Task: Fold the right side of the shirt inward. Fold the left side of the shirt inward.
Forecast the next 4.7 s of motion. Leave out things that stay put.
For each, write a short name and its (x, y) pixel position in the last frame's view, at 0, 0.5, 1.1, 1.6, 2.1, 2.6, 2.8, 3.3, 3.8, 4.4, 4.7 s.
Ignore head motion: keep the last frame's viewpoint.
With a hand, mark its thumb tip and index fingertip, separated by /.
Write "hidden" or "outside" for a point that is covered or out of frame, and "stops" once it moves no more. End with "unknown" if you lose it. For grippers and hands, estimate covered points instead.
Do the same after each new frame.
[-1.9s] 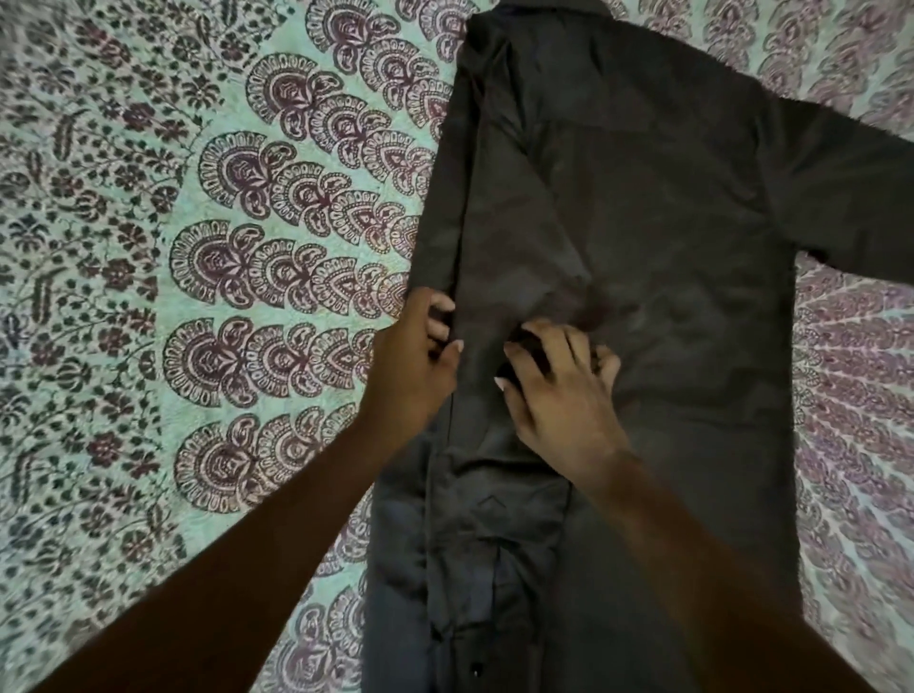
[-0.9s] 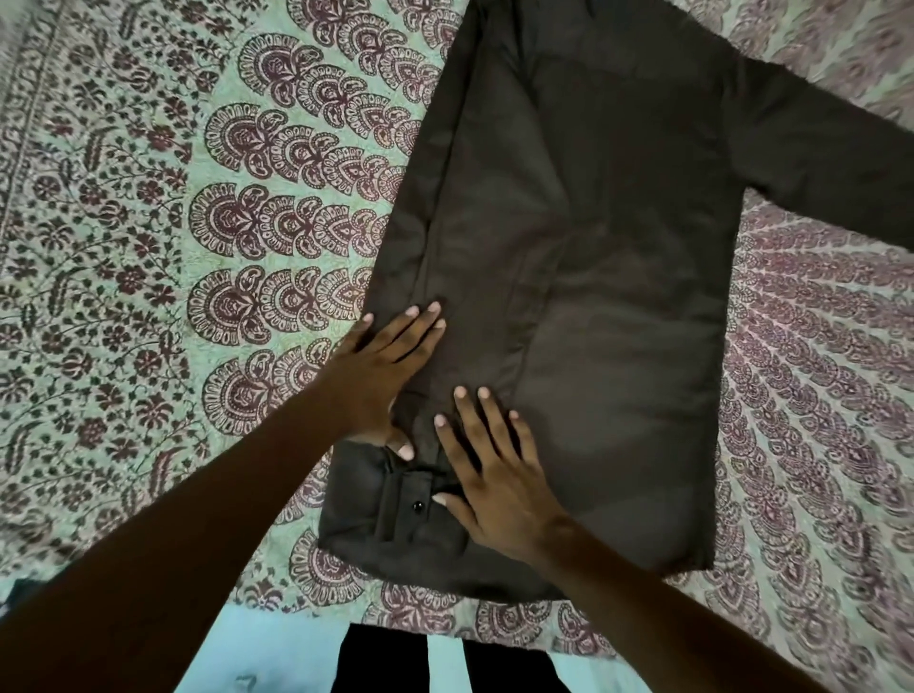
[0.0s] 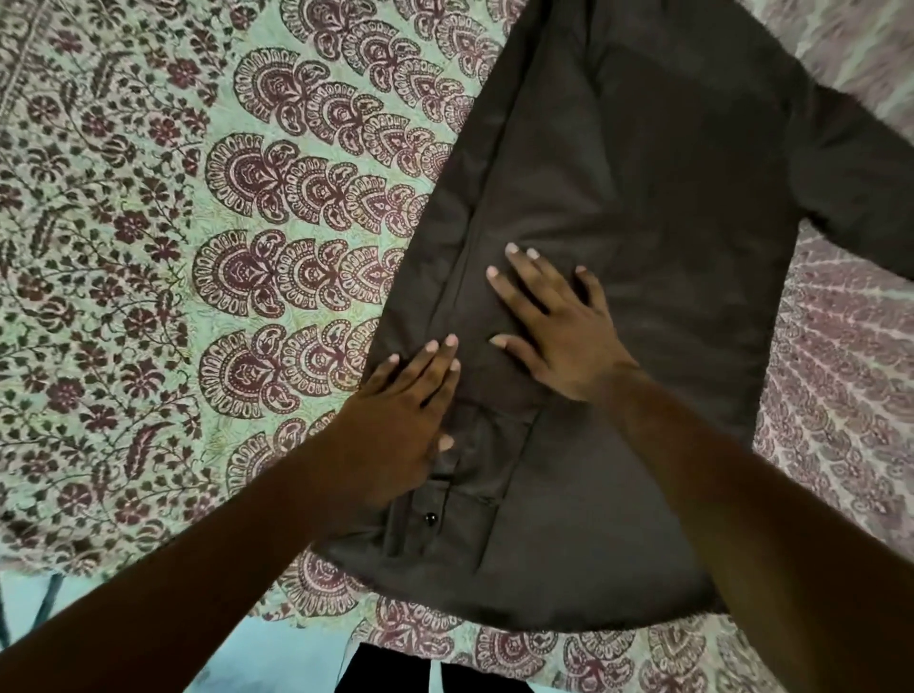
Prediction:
dark brown long-sleeved shirt: (607, 286) (592, 261) (637, 283) (672, 275) (822, 230) (765, 231) (698, 244) (619, 273) (588, 249) (584, 229) (580, 233)
left hand: (441, 452)/(447, 360) (438, 512)/(452, 354) (457, 510)/(458, 360) (809, 351)/(813, 303) (900, 345)/outside outside outside/(894, 221) outside outside (579, 83)/(616, 29) (567, 84)/(537, 28)
right hand: (500, 335)/(500, 272) (517, 230)/(530, 164) (549, 395)/(564, 328) (882, 381)/(867, 364) outside outside (882, 355)/(890, 298) (774, 202)/(852, 140) (692, 80)/(701, 81) (599, 128)/(626, 99) (694, 193)/(735, 184)

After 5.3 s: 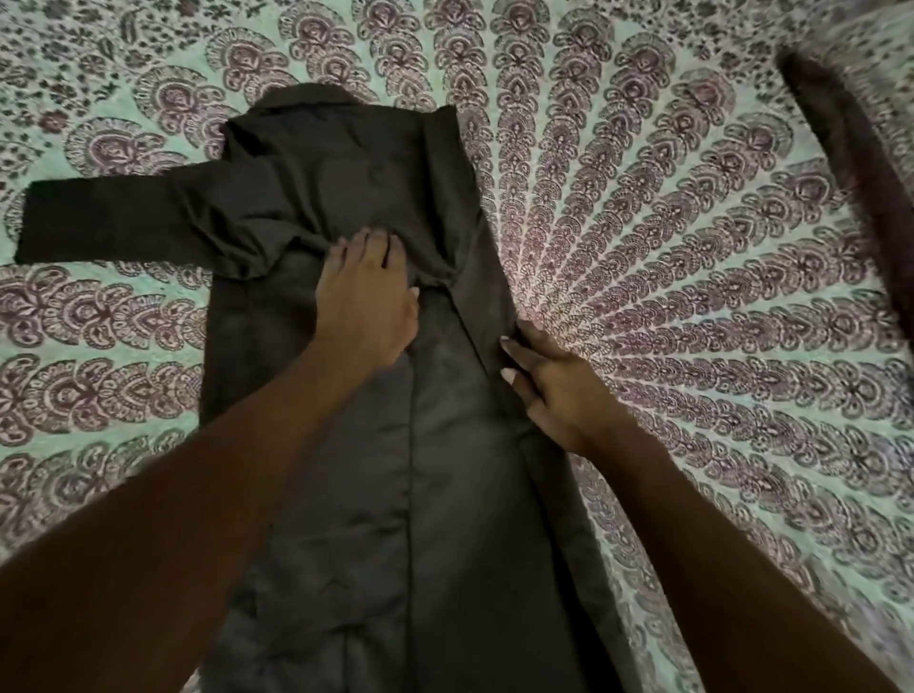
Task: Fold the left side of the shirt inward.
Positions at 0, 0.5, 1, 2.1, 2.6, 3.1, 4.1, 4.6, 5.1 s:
dark brown long-sleeved shirt: (371, 379) (383, 408) (385, 446) (388, 446) (384, 434) (380, 437) (368, 383) (371, 374) (375, 375)
left hand: (417, 286)/(393, 241) (606, 596)/(554, 551) (532, 681)/(523, 643) (569, 612)/(524, 539) (556, 585)/(520, 505) (562, 583)/(522, 504) (496, 391)/(460, 331) stops
right hand: (509, 373)/(505, 341) (567, 484)/(536, 450) (549, 577)/(523, 514) (531, 487)/(516, 453) (502, 387)/(496, 327) (472, 306)/(485, 248) (443, 150)/(451, 128) (398, 168)/(379, 164) (443, 263)/(446, 213)

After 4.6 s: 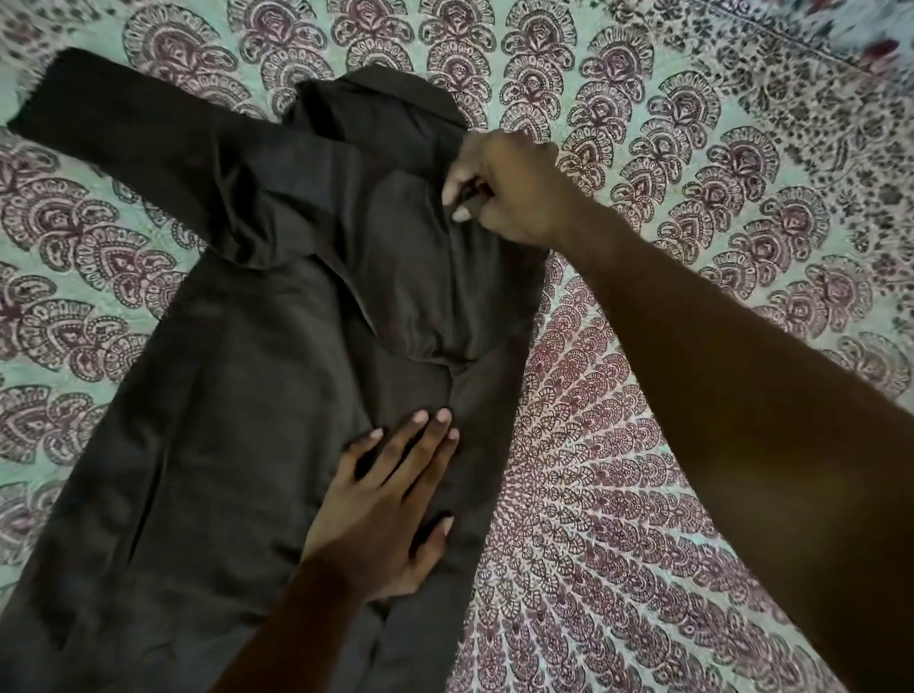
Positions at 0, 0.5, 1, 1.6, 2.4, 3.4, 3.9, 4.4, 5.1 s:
dark brown long-sleeved shirt: (321, 436) (324, 441) (333, 443) (289, 478) (270, 546) (291, 496) (323, 432) (313, 412) (245, 551)
left hand: (441, 519)/(442, 430) (441, 519)/(442, 429) (438, 515)/(441, 426) (442, 512)/(443, 434) outside (212, 548)/(224, 496) (54, 146)/(36, 153) (97, 120)/(79, 123) (350, 654)/(379, 617)
right hand: (466, 220)/(447, 207) (461, 349)/(494, 292) (502, 263)/(549, 208) (472, 507)/(505, 448) outside (317, 547)/(339, 513) (234, 263)/(267, 228) (240, 275)/(267, 240) (415, 623)/(416, 590)

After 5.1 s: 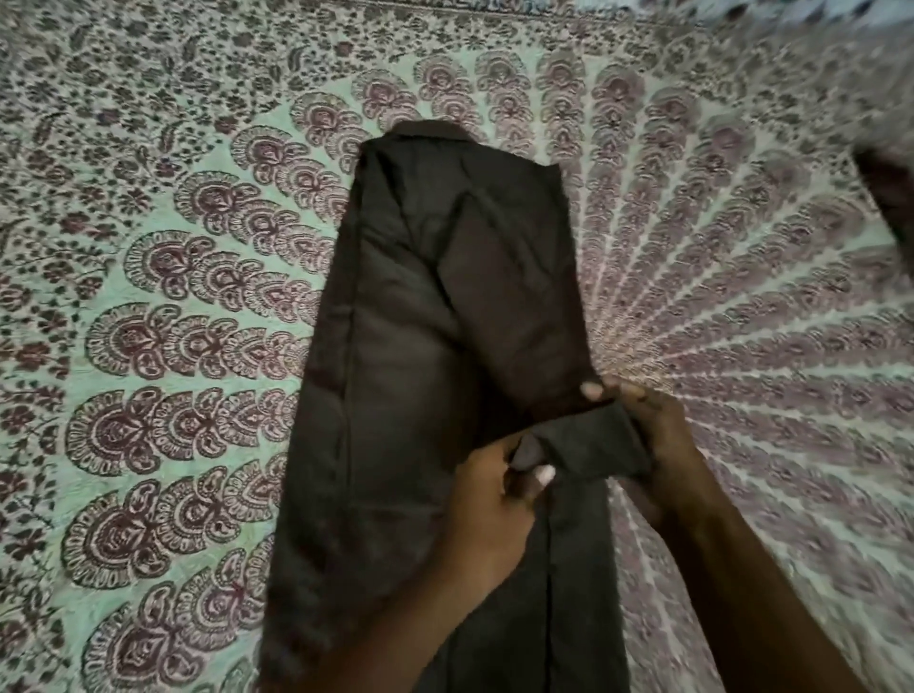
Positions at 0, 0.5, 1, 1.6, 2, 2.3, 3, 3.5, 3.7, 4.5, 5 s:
dark brown long-sleeved shirt: (450, 421) (476, 441) (462, 449) (458, 442) (455, 434) (453, 432) (454, 415) (466, 416) (458, 409) (462, 403) (454, 388)
left hand: (547, 464)/(556, 436) (528, 669)/(556, 623) outside/(526, 673) outside outside outside (508, 356)/(472, 337) (490, 376)/(469, 346) (494, 400)/(471, 360) (519, 371)/(504, 321) (506, 371)/(493, 319)
right hand: (591, 390)/(579, 393) (613, 535)/(629, 531) (565, 600)/(586, 574) (555, 669)/(584, 620) (561, 650)/(588, 603) (560, 636)/(588, 598) (545, 548)/(581, 497) (558, 566)/(576, 499) (564, 592)/(574, 525) (564, 390)/(583, 380) (522, 186)/(543, 169)

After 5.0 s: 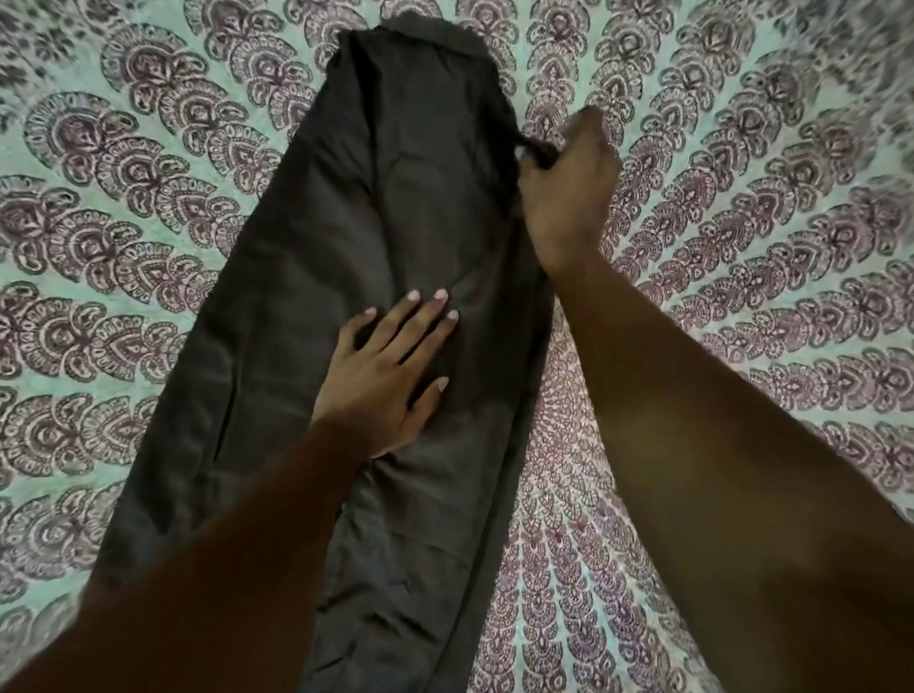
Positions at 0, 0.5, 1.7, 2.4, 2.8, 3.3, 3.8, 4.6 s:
dark brown long-sleeved shirt: (371, 379) (374, 373) (388, 349) (388, 333) (389, 336) (391, 331) (377, 369) (373, 371)
left hand: (438, 376)/(442, 309) (434, 377)/(441, 309) (535, 153)/(526, 155) (513, 118)/(493, 128) (512, 110)/(484, 116) (514, 157)/(495, 150) (449, 263)/(445, 261) (292, 287)/(259, 271)
right hand: (525, 149)/(561, 133) (565, 129)/(582, 128) (552, 266)/(551, 252) (527, 272)/(528, 260) (525, 276)/(525, 262) (516, 285)/(525, 263) (508, 286)/(517, 288) (481, 354)/(519, 345)

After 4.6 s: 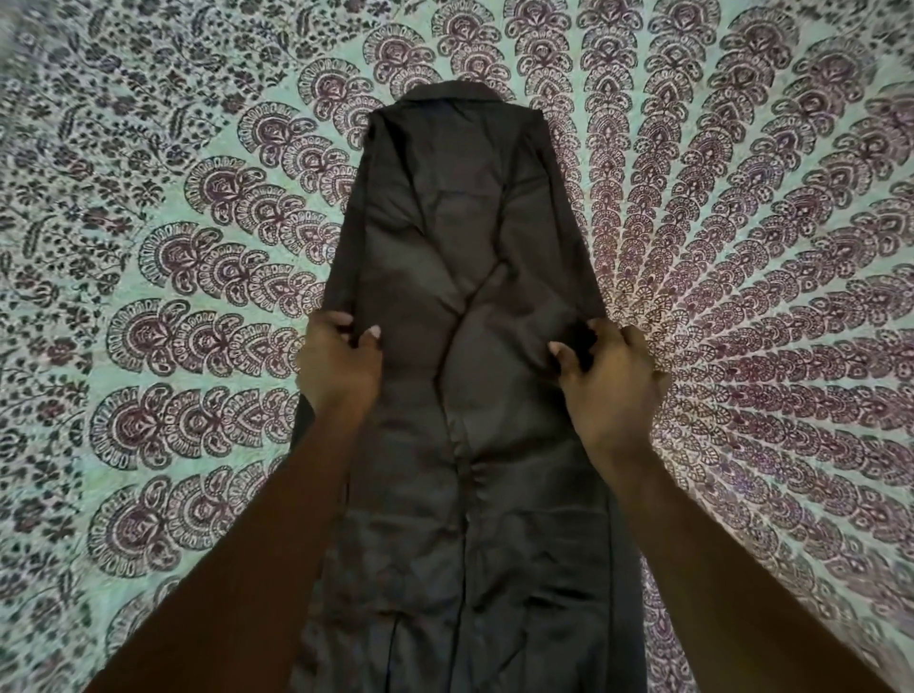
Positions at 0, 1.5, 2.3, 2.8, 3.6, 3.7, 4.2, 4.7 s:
dark brown long-sleeved shirt: (464, 386) (451, 441) (443, 493) (448, 458) stops
left hand: (375, 329)/(344, 324) (362, 654)/(294, 593) outside/(403, 661) outside (464, 684)/(458, 587) (461, 681)/(456, 584) stops
right hand: (560, 344)/(591, 328) outside/(618, 626) outside/(594, 680) outside/(579, 690) (487, 557)/(492, 495) (487, 510)/(486, 447) (503, 515)/(528, 440) (513, 593)/(555, 524)

